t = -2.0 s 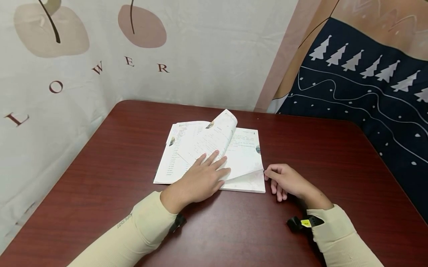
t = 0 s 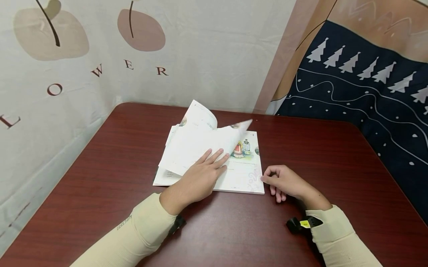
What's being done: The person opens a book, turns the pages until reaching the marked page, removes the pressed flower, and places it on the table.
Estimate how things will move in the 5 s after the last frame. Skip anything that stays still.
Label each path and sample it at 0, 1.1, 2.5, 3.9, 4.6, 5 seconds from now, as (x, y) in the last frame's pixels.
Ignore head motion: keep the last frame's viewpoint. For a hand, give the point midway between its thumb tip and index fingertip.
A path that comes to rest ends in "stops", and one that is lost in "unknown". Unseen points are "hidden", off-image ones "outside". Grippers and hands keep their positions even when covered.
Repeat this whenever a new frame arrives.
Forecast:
left hand: (214, 172) (210, 170) (221, 180) (223, 167) (221, 174) (216, 176)

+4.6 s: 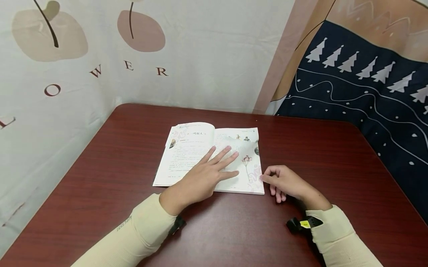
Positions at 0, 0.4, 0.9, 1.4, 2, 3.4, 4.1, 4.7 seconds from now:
left hand: (221, 174) (215, 176) (215, 172) (211, 170) (208, 170) unknown
right hand: (256, 182) (256, 181) (256, 181) (257, 182) (257, 182) (250, 167) (246, 163) (249, 163)

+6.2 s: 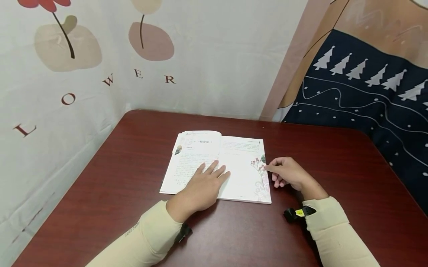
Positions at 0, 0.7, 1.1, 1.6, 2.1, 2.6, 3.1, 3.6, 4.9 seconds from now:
pressed pink flower sprig: (260, 169) (274, 171) (278, 171) stops
right hand: (260, 170) (274, 170) (278, 170) stops

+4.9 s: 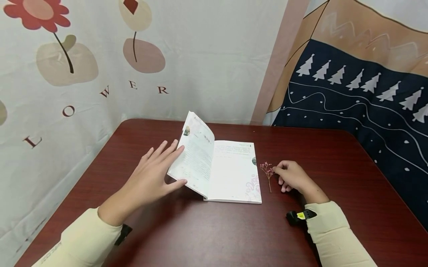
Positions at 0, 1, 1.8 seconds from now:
illustrated paperback book: (213, 166) (232, 167) hidden
left hand: (179, 165) (231, 167) unknown

